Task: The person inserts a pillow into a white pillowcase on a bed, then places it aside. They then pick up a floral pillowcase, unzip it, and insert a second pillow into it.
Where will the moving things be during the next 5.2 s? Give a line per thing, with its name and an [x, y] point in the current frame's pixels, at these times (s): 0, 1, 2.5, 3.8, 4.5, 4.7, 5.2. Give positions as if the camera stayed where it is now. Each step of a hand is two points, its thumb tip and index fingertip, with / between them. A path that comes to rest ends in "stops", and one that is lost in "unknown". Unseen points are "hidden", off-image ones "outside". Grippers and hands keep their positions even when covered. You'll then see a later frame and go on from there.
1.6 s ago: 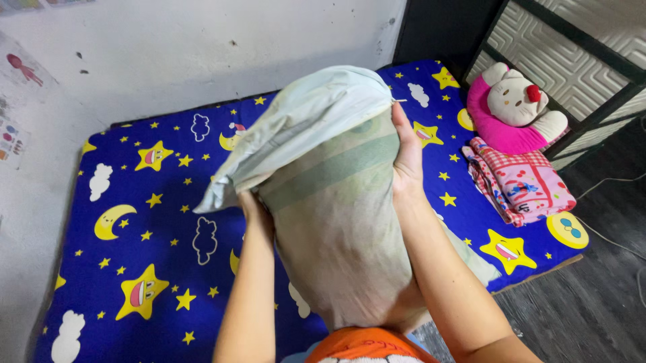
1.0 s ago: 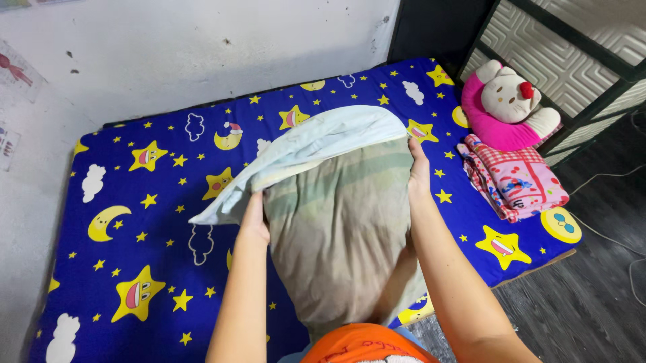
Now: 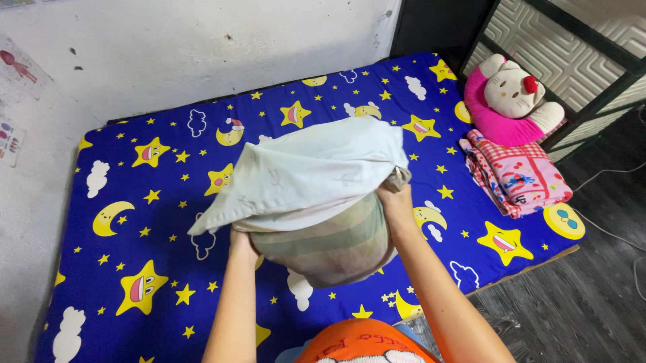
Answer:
grey-green striped pillow: [323, 230] [327, 229] [314, 259] [297, 236] [323, 213] [319, 220] [305, 257]
white pillowcase: [313, 173] [324, 157] [269, 206] [274, 177] [305, 142] [301, 153] [290, 193]
left hand: [247, 209]/[254, 203] [349, 168]/[344, 141] [372, 182]/[366, 178] [413, 202]/[413, 200] [270, 195]/[247, 168] [274, 188]/[262, 152] [313, 128]/[305, 134]
right hand: [373, 183]/[374, 170] [348, 176]/[344, 172] [319, 209]/[309, 200] [325, 186]/[308, 177] [329, 146]/[322, 136] [333, 156]/[319, 152] [319, 190]/[303, 194]

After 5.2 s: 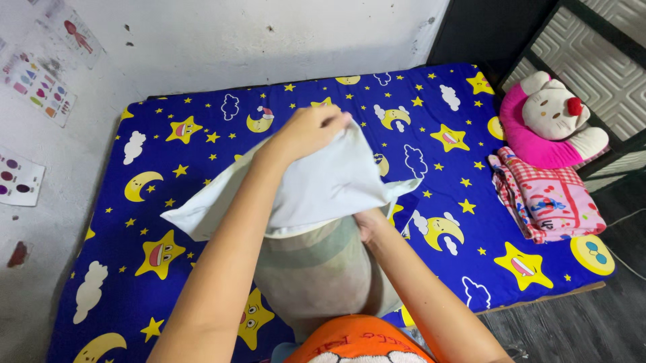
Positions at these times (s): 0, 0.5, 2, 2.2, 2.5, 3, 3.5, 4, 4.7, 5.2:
grey-green striped pillow: [318, 247] [346, 235] [323, 207] [327, 214] [341, 206] [351, 216] [347, 219] [339, 224] [335, 214] [329, 200]
white pillowcase: [313, 182] [340, 155] [292, 131] [299, 142] [327, 114] [338, 150] [318, 127] [343, 154] [292, 118] [258, 95]
left hand: [345, 121]/[335, 126] [219, 150]/[214, 144] [299, 142]/[292, 134] [327, 149]/[319, 136] [329, 154]/[330, 134] [363, 196]/[360, 189] [337, 184]/[336, 182] [355, 239]/[351, 234] [289, 183]/[271, 163] [234, 165]/[253, 161]
right hand: [340, 184]/[323, 185] [393, 156]/[368, 157] [352, 207]/[379, 174] [320, 211]/[360, 166] [365, 174]/[383, 149] [371, 157]/[392, 143] [339, 185]/[360, 163] [356, 169]/[371, 150] [325, 163]/[317, 139] [392, 147]/[380, 145]

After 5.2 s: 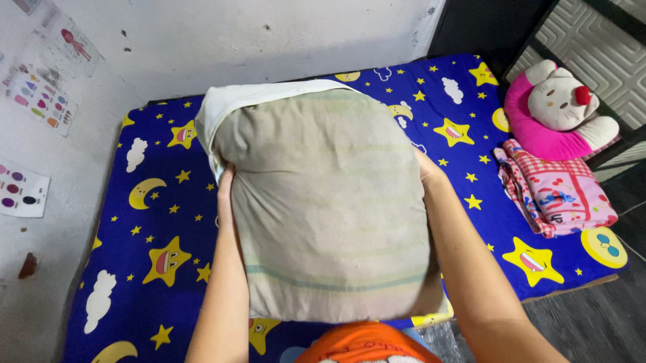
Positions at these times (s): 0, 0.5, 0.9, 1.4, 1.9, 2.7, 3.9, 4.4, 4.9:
grey-green striped pillow: [328, 202] [333, 228] [332, 229] [331, 239] [322, 259] [329, 264] [363, 252] [340, 212] [343, 235]
white pillowcase: [252, 98] [282, 132] [284, 133] [314, 142] [316, 184] [337, 199] [366, 155] [369, 80] [360, 148]
left hand: [230, 170]/[250, 164] [254, 190]/[270, 190] [255, 189]/[269, 194] [255, 211]/[264, 214] [262, 250]/[260, 248] [306, 221]/[312, 211] [343, 182]/[339, 177] [334, 89]/[327, 72] [326, 154]/[322, 165]
right hand: [391, 145]/[378, 144] [381, 145]/[367, 147] [368, 149]/[361, 144] [354, 159]/[352, 160] [351, 208]/[358, 206] [349, 220]/[351, 215] [358, 170]/[363, 163] [357, 89]/[355, 88] [355, 204]/[373, 195]

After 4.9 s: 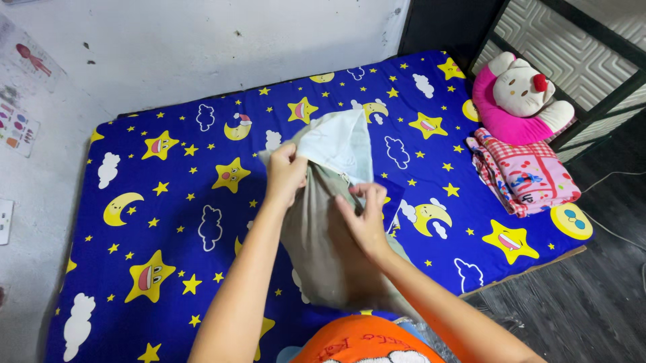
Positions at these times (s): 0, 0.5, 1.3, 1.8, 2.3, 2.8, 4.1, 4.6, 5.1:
grey-green striped pillow: [328, 230] [319, 215] [324, 211] [307, 223] [318, 223] [332, 216] [289, 236] [311, 251] [331, 249]
white pillowcase: [338, 143] [322, 122] [311, 114] [308, 147] [342, 157] [345, 105] [216, 187] [246, 158] [297, 169]
left hand: [305, 152]/[302, 163] [336, 159]/[327, 159] [338, 162]/[327, 160] [365, 184]/[369, 179] [383, 222]/[391, 208] [244, 156]/[254, 141] [290, 184]/[277, 180] [306, 168]/[304, 163] [349, 235]/[344, 230]
right hand: [338, 199]/[354, 189] [331, 179]/[339, 165] [328, 169]/[336, 150] [328, 190]/[328, 175] [333, 167]/[330, 155] [407, 132]/[388, 125] [294, 236]/[313, 188] [314, 213]/[313, 182] [339, 178]/[334, 169]

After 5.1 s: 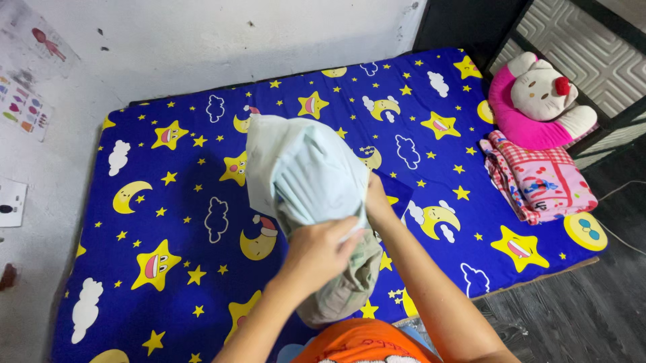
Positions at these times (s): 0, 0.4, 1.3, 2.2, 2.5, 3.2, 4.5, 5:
grey-green striped pillow: [338, 247] [328, 225] [331, 223] [338, 233] [348, 230] [344, 248] [311, 246] [332, 235]
white pillowcase: [308, 166] [320, 140] [336, 138] [355, 148] [385, 147] [361, 162] [300, 139] [305, 111]
left hand: [359, 235]/[353, 230] [295, 207]/[292, 195] [269, 198]/[292, 199] [296, 230]/[269, 218] [310, 221]/[301, 182] [327, 202]/[319, 184] [247, 161]/[238, 160] [294, 159]/[284, 141]
right hand: [348, 176]/[344, 167] [342, 164]/[340, 150] [407, 170]/[411, 163] [375, 169]/[387, 171] [340, 199]/[339, 193] [329, 202]/[325, 184] [313, 223]/[320, 197] [352, 157]/[344, 150]

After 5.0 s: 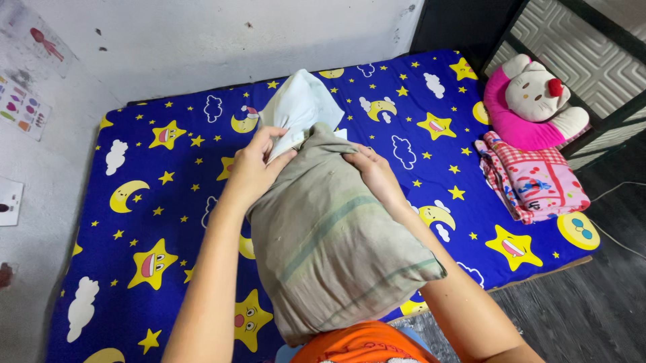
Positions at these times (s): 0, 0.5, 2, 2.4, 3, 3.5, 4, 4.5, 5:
grey-green striped pillow: [328, 232] [323, 260] [325, 254] [316, 259] [330, 256] [314, 250] [315, 228] [314, 251] [347, 207]
white pillowcase: [301, 109] [309, 144] [341, 157] [335, 152] [332, 152] [263, 174] [257, 146] [267, 169] [323, 136]
left hand: [290, 156]/[280, 139] [314, 175]/[306, 171] [304, 216]/[289, 215] [261, 193]/[277, 194] [263, 199]/[273, 195] [266, 190]/[260, 186] [314, 167]/[309, 166] [340, 231]/[339, 220] [319, 249]/[302, 235]
right hand: [348, 155]/[340, 148] [309, 195]/[299, 190] [319, 201]/[314, 189] [333, 212]/[316, 203] [380, 209]/[373, 201] [398, 206]/[397, 197] [328, 208]/[327, 176] [336, 192]/[335, 174] [387, 149]/[385, 139]

